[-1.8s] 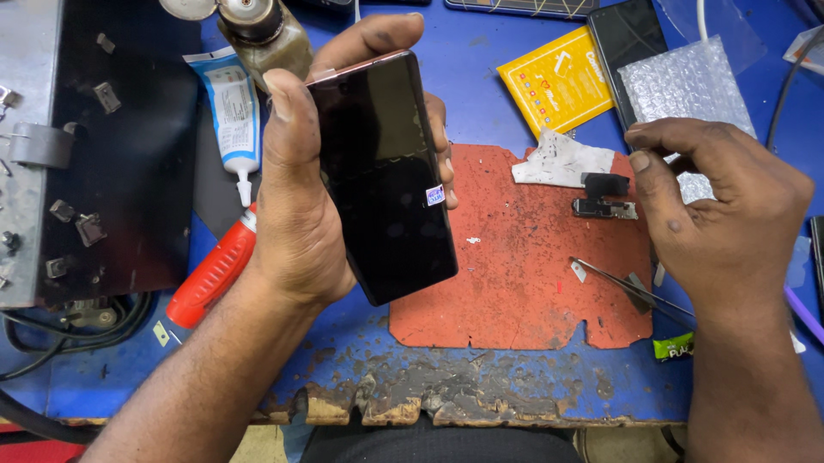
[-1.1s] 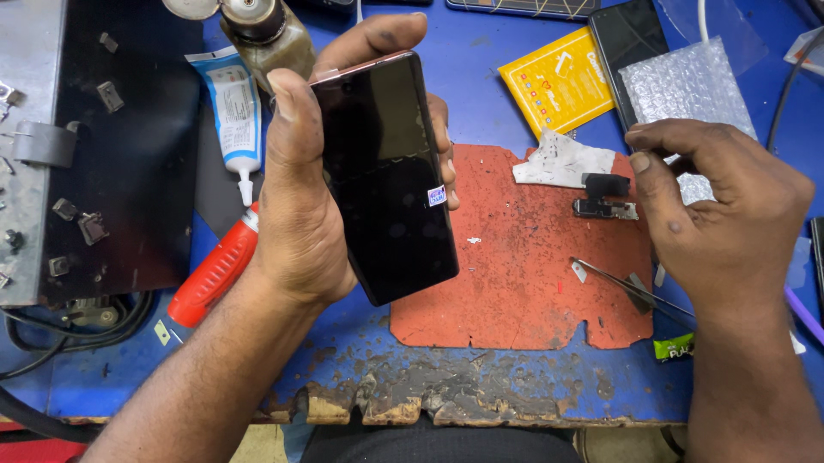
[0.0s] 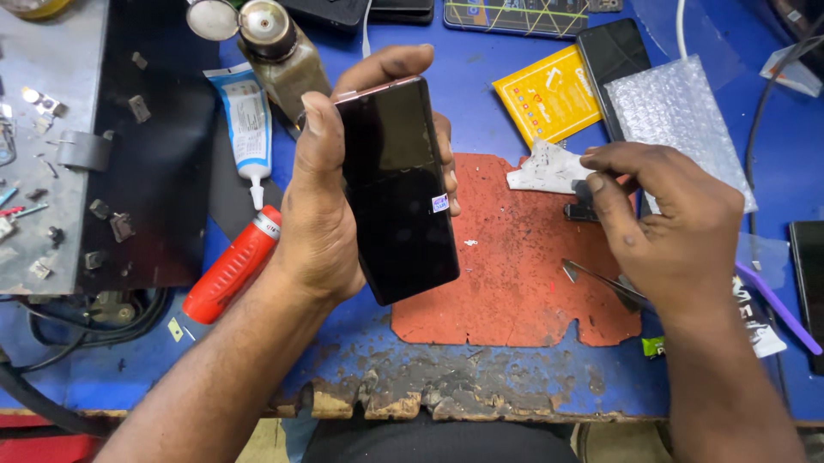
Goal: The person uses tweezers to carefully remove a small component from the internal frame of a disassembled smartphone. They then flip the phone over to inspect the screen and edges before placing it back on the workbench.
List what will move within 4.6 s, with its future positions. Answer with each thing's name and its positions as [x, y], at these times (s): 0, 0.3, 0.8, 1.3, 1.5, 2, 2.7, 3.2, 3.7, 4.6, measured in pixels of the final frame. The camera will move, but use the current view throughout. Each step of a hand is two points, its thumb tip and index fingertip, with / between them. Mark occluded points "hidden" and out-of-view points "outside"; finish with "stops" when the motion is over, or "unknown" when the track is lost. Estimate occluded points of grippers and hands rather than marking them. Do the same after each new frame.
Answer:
black smartphone with small sticker: [397, 192] [398, 194] [402, 202] [397, 229] [400, 257] [408, 290] [410, 296] stops
left hand: [302, 99]/[420, 62] [298, 91]/[420, 56] [298, 97]/[426, 60] [288, 129]/[427, 73] [276, 165]/[431, 87] [272, 263]/[429, 158] [287, 274]/[430, 172] [299, 270]/[434, 178] [299, 267]/[436, 178] [309, 269]/[439, 177]
right hand: [599, 173]/[598, 156] [586, 177]/[585, 160] [577, 190]/[573, 170] [560, 226]/[554, 199] [499, 291]/[495, 231] [439, 327]/[428, 293] stops

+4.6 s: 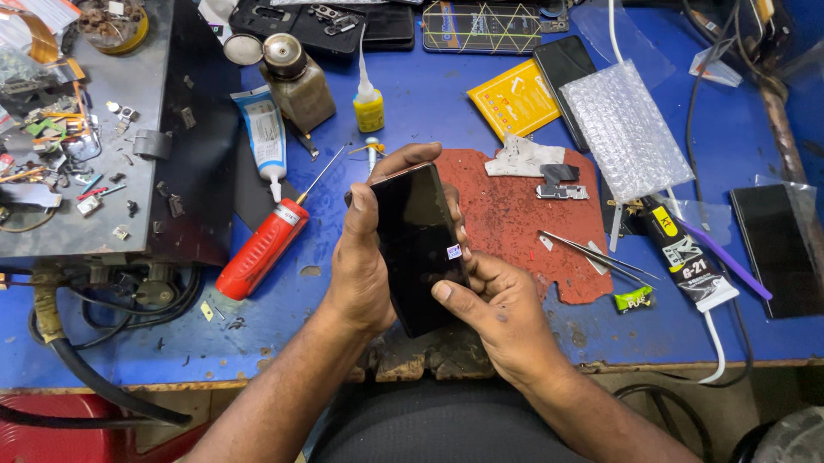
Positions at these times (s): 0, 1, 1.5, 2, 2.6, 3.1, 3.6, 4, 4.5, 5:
black smartphone with small sticker: [421, 248] [420, 247] [420, 248] [433, 254] [451, 289] [448, 278] stops
left hand: [350, 193]/[433, 153] [349, 193]/[431, 154] [347, 194]/[433, 154] [353, 265]/[415, 173] [427, 293]/[426, 259] [434, 289]/[438, 269] [430, 287]/[431, 270] [426, 286]/[426, 268] stops
right hand: [440, 288]/[432, 266] [441, 288]/[432, 268] [441, 289]/[432, 268] [474, 290]/[474, 273] [489, 310]/[484, 262] [498, 297]/[481, 267] [494, 290]/[470, 265] stops

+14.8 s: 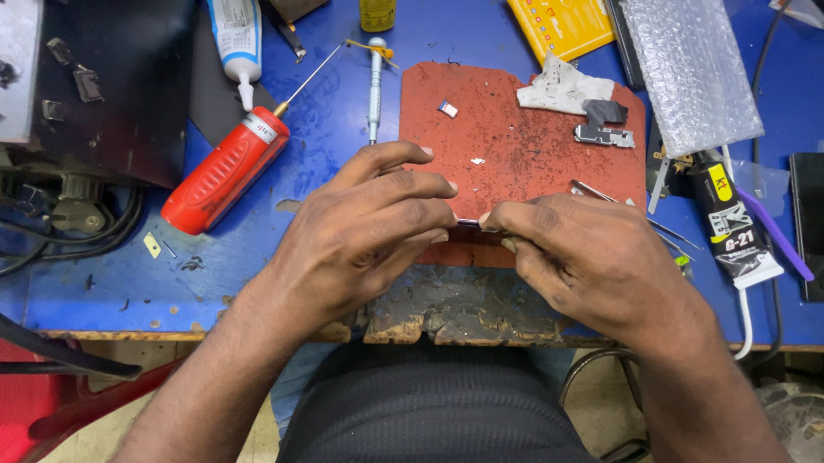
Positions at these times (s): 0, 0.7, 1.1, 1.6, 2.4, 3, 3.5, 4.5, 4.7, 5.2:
black smartphone with small sticker: [465, 231] [464, 232] [465, 231] [464, 231] [465, 231] [465, 232] [465, 231] [464, 232] [467, 228] [503, 196]
right hand: [511, 248]/[497, 217] [512, 247]/[498, 217] [510, 246]/[497, 215] [510, 246]/[499, 219] [511, 247]/[497, 217] [510, 246]/[498, 218] [510, 247]/[499, 217] [511, 249]/[498, 218] [509, 246]/[499, 213] [555, 240]/[557, 167]

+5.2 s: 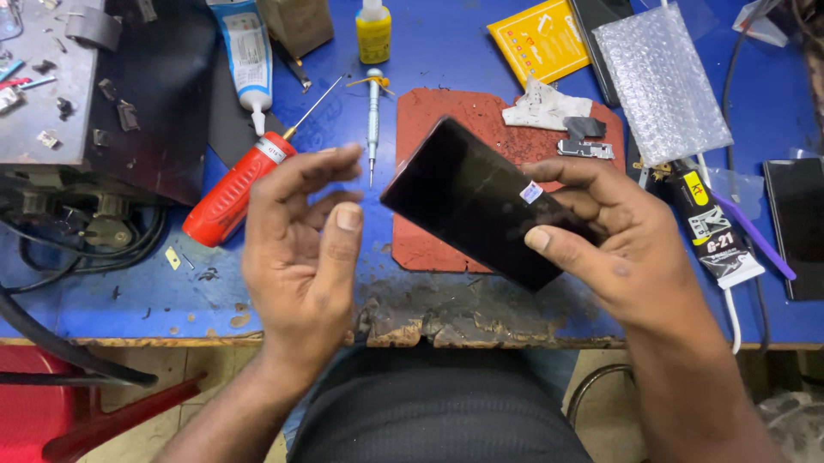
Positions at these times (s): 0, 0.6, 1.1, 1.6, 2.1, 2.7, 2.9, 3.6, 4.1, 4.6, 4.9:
black smartphone with small sticker: [487, 203] [450, 231] [443, 254] [440, 259] [430, 265] [470, 248] [467, 242] [451, 216] [463, 196] [464, 194] [466, 188]
left hand: [359, 209]/[335, 163] [397, 218]/[405, 206] [395, 229]/[386, 246] [359, 219]/[362, 249] [334, 175]/[344, 263] [323, 223]/[342, 229] [414, 267]/[407, 280] [441, 243]/[423, 280] [447, 271]/[429, 300] [441, 275]/[422, 301] [438, 267]/[418, 261]
right hand: [535, 241]/[534, 175] [499, 264]/[493, 210] [490, 273]/[474, 226] [487, 278]/[476, 227] [483, 286]/[477, 226] [503, 265]/[482, 232] [497, 260]/[478, 230] [486, 250]/[472, 213] [504, 254]/[493, 195] [503, 269]/[496, 201] [498, 281]/[502, 204]

